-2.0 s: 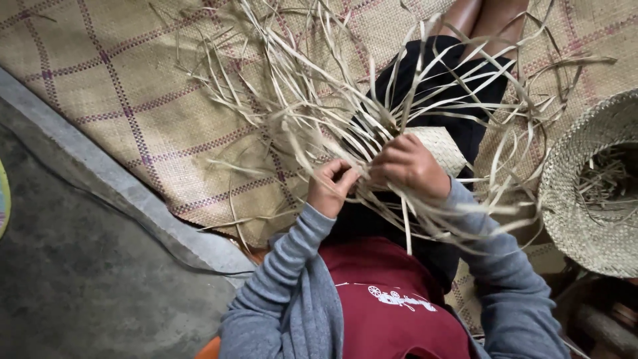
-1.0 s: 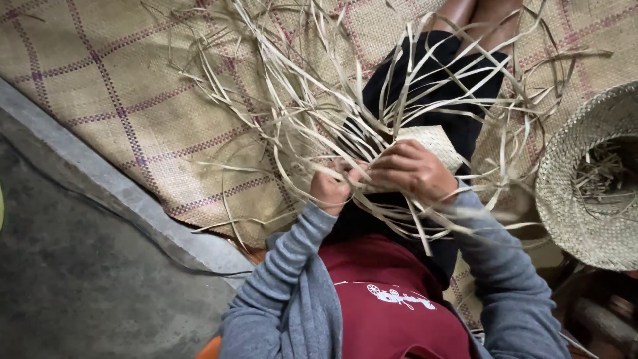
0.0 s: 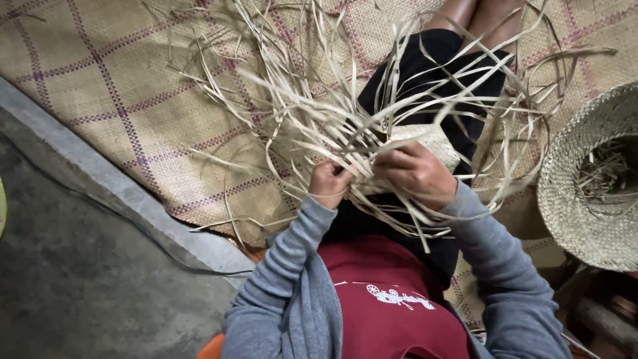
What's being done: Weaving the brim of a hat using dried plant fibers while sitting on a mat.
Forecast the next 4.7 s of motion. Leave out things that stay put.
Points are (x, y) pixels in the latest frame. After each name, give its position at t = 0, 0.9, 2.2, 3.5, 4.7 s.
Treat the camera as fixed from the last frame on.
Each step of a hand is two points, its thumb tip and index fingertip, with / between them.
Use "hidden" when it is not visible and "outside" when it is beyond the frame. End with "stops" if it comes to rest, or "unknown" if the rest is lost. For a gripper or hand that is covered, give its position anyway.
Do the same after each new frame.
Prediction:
partly woven straw hat with loose strands: (401, 155) (404, 158) (402, 157) (402, 164) (404, 169)
right hand: (373, 187)/(373, 174) (379, 178)/(382, 176) (377, 160)/(371, 157) (382, 149)/(382, 154) (343, 197)/(369, 172)

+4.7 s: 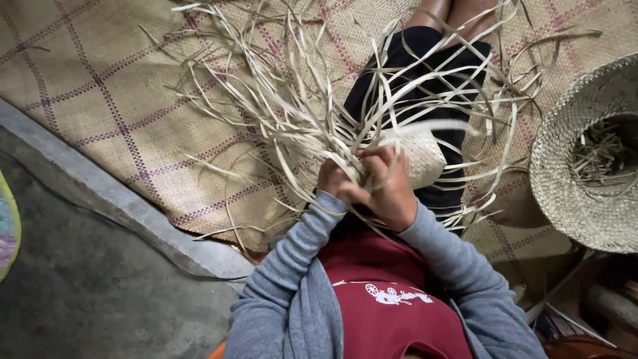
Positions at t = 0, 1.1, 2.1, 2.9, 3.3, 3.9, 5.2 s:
left hand: (359, 165)/(343, 176) (365, 150)/(354, 153) (285, 80)/(286, 92) (339, 180)/(340, 178) stops
right hand: (339, 193)/(361, 166) outside (368, 189)/(369, 160) (357, 182)/(359, 162) (337, 178)/(344, 176) (341, 168)/(344, 169) (409, 168)/(402, 170)

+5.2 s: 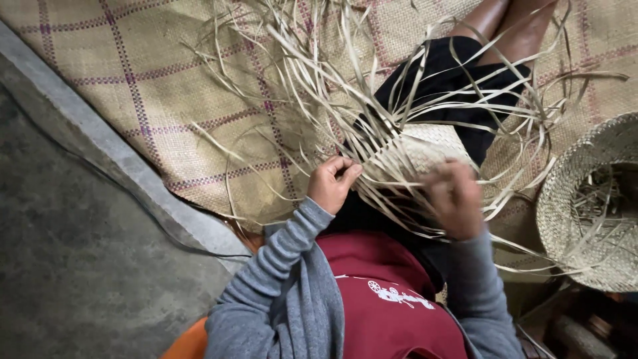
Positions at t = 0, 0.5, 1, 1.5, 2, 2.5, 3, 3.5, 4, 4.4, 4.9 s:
partly woven straw hat with loose strands: (417, 157) (423, 163) (419, 162) (424, 162) (412, 164) (421, 160) (421, 167) (426, 162) (416, 164) (416, 166) (426, 165)
left hand: (359, 169)/(358, 171) (365, 178)/(363, 178) (366, 178)/(364, 179) (359, 173)/(360, 180) (349, 192)/(344, 194) (359, 192)/(355, 171) (246, 161)/(251, 137) (368, 175)/(359, 174) (361, 173)/(358, 171) (361, 167)/(359, 166) (364, 169)/(359, 165)
right hand: (434, 175)/(426, 175) (517, 165)/(562, 155) (412, 135)/(417, 140) (341, 201)/(340, 196) (358, 210)/(375, 162) (361, 189)/(377, 160) (370, 182)/(389, 154) (365, 175)/(382, 151) (395, 188)/(429, 152) (428, 187)/(458, 157) (433, 190)/(463, 183)

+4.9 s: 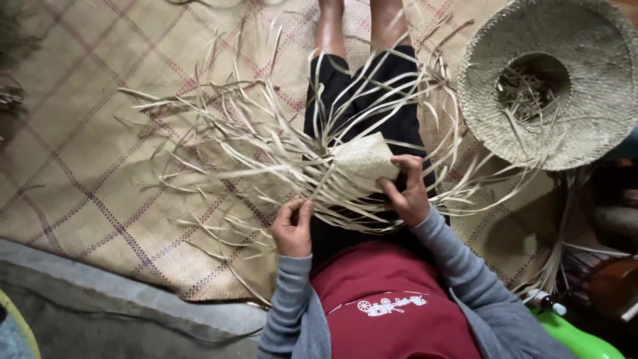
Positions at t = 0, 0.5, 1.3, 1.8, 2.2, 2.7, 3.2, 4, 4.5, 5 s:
partly woven straw hat with loose strands: (355, 167) (363, 163) (401, 171) (396, 175) (392, 186) (375, 179) (368, 173) stops
left hand: (311, 204)/(306, 203) (330, 199)/(328, 200) (339, 212)/(340, 212) (331, 222)/(335, 212) (332, 226)/(337, 226) (331, 217)/(333, 214) (328, 198)/(328, 196) (327, 197)/(331, 194) (326, 202)/(330, 197) (332, 198)/(335, 194)
right hand: (377, 180)/(392, 159) (385, 184)/(392, 148) (365, 209)/(362, 207) (355, 214)/(358, 209) (352, 226)/(354, 226) (330, 197)/(332, 193) (329, 209)/(330, 206) (335, 210)/(336, 206) (328, 186)/(331, 184) (340, 206)/(339, 202)

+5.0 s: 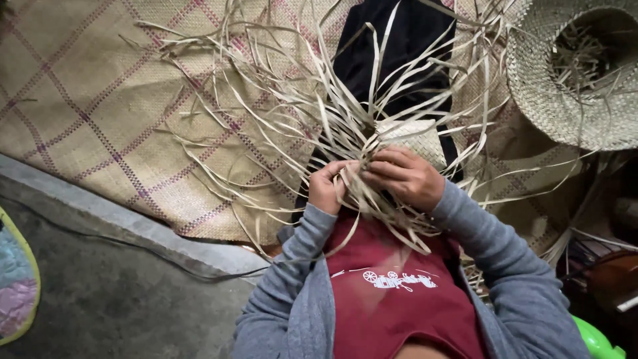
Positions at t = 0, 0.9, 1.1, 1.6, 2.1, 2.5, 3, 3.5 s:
left hand: (354, 169)/(358, 165) (361, 167)/(357, 159) (365, 167)/(358, 165) (355, 164)/(351, 160) (353, 163)/(356, 164) (337, 159)/(349, 159) (344, 165)/(346, 155) (351, 163)/(351, 152)
right hand: (368, 181)/(366, 176) (368, 173)/(367, 167) (353, 159)/(359, 153) (364, 163)/(370, 160) (371, 166)/(367, 160) (367, 146)/(362, 150) (372, 158)/(374, 157) (366, 150)/(369, 148)

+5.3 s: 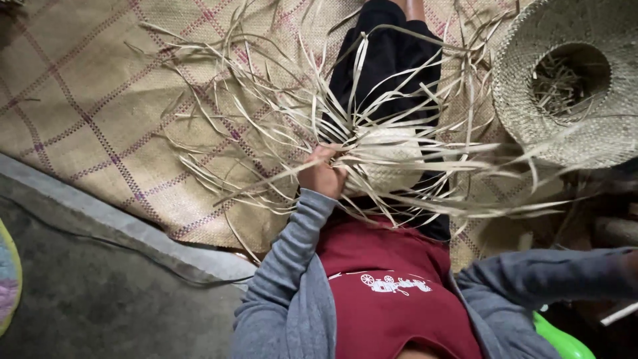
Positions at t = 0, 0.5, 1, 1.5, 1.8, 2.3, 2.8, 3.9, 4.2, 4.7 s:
left hand: (341, 166)/(343, 154) (350, 167)/(358, 153) (345, 159)/(344, 147) (252, 100)/(257, 101) (195, 92)/(207, 99) (318, 176)/(319, 184) (364, 165)/(354, 155) (358, 171)/(348, 166) (361, 172)/(348, 169) (354, 174)/(346, 170)

